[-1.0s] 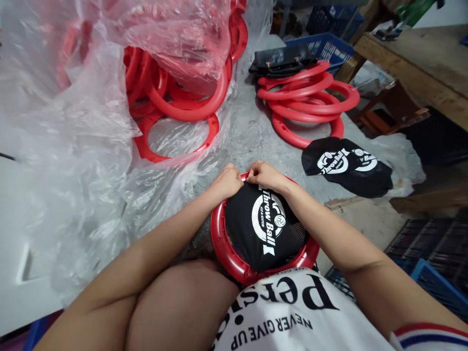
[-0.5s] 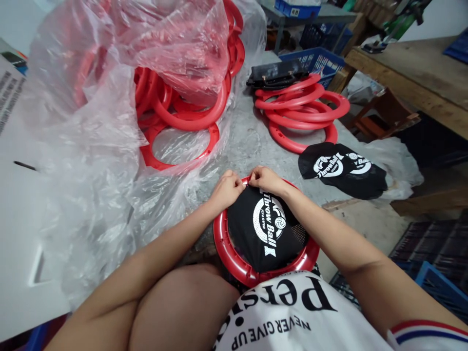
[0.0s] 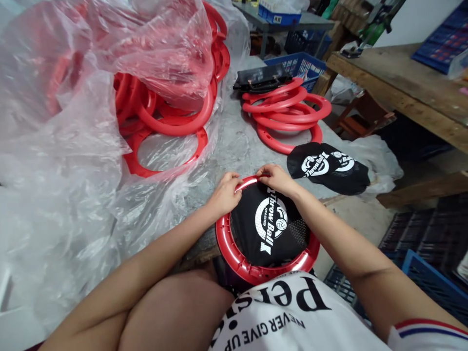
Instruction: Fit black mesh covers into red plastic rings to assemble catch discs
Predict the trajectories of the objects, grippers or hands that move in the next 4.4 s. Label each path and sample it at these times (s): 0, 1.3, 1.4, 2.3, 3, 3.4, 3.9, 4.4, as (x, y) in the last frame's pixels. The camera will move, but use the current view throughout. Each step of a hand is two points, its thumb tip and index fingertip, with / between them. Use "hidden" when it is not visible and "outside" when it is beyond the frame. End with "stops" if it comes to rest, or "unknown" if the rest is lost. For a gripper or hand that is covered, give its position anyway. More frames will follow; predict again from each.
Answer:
red plastic ring with black mesh cover: (267, 229) (266, 228) (266, 228) (267, 228) (261, 221) (257, 226) stops
left hand: (238, 190)/(244, 185) (243, 185)/(244, 188) (242, 186)/(244, 188) (241, 185)/(244, 188) (234, 178)/(238, 177) (238, 187)/(239, 186) (224, 185)/(231, 186) (231, 189)/(231, 192)
right hand: (261, 179)/(256, 177) (250, 185)/(250, 185) (250, 185)/(251, 185) (251, 183)/(252, 185) (260, 179)/(258, 176) (267, 179)/(263, 175) (243, 186)/(241, 180) (240, 185)/(240, 184)

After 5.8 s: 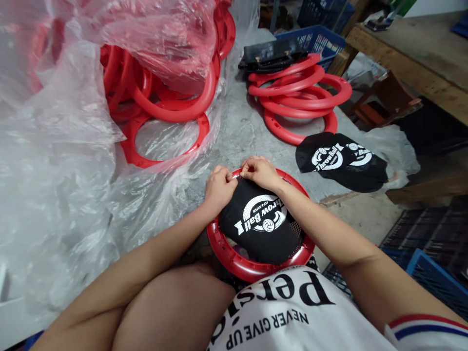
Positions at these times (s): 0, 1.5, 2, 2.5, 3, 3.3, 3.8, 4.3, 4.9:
left hand: (232, 181)/(231, 183) (255, 178)/(256, 176) (252, 169)/(252, 172) (251, 168)/(251, 170) (246, 167)/(250, 168) (233, 178)/(242, 178) (243, 178)/(245, 177) (240, 173)/(242, 176) (238, 172)/(240, 177)
right hand: (241, 173)/(244, 176) (264, 169)/(260, 171) (261, 172)/(262, 174) (262, 169)/(262, 172) (264, 170)/(260, 169) (257, 172)/(253, 171) (249, 173)/(250, 174) stops

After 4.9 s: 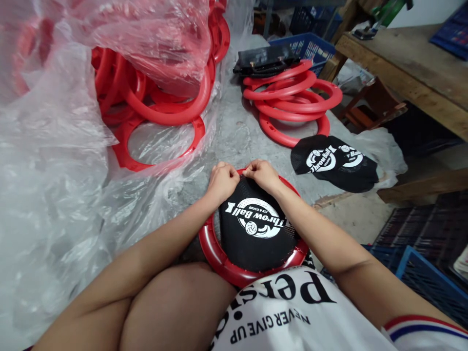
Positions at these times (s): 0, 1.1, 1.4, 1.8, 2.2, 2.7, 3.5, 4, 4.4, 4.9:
left hand: (235, 175)/(237, 179) (243, 181)/(246, 179) (247, 179)/(247, 181) (244, 176)/(246, 180) (243, 176)/(245, 180) (242, 175)/(245, 179) (235, 182)/(242, 184) (236, 180)/(238, 183) stops
right hand: (243, 172)/(247, 175) (259, 179)/(255, 177) (254, 179)/(255, 181) (255, 176)/(256, 178) (254, 175)/(256, 177) (255, 174)/(257, 178) (246, 181)/(246, 184) stops

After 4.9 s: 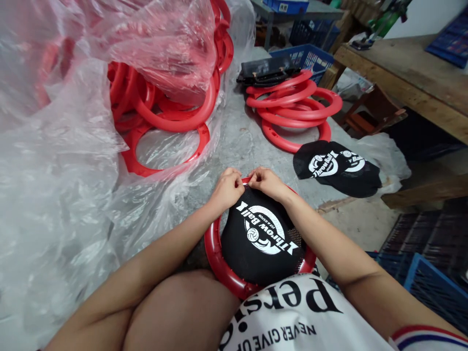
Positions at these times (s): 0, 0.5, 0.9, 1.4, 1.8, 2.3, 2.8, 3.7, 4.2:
red plastic ring with black mesh cover: (260, 238) (260, 239) (257, 227) stops
left hand: (238, 185)/(241, 188) (239, 182)/(245, 180) (246, 191)/(247, 188) (245, 187)/(248, 184) (247, 181)/(247, 183) (241, 176)/(242, 179) (239, 174)/(242, 178) (238, 174)/(239, 178) (243, 174)/(240, 179)
right hand: (251, 184)/(252, 186) (252, 188)/(248, 182) (272, 182)/(270, 177) (271, 183)/(268, 179) (270, 181)/(267, 175) (249, 173)/(251, 177) (250, 174)/(251, 177) (250, 172)/(249, 174) (242, 178)/(244, 178)

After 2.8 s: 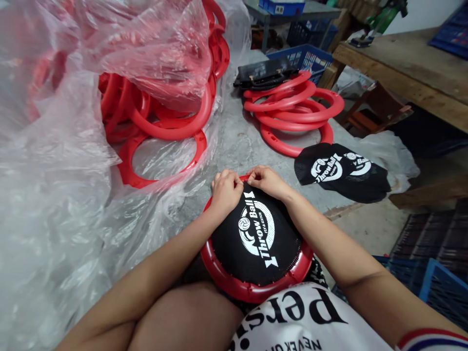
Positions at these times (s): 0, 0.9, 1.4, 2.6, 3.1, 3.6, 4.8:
left hand: (238, 183)/(241, 186) (237, 182)/(238, 186) (242, 182)/(239, 187) (227, 194)/(234, 193) (241, 202)/(238, 197) (236, 200)/(233, 198) (230, 188)/(232, 191)
right hand: (249, 182)/(251, 185) (250, 179)/(249, 182) (242, 186)/(243, 185) (243, 190)/(236, 188) (245, 194)/(238, 191) (243, 192)/(239, 191) (239, 184)/(240, 188)

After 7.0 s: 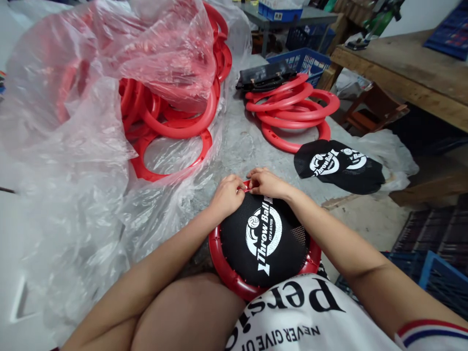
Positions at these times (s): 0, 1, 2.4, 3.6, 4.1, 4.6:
left hand: (239, 191)/(246, 191) (243, 187)/(245, 190) (241, 187)/(243, 191) (234, 198)/(240, 197) (235, 193)/(235, 197) (234, 193)/(235, 196)

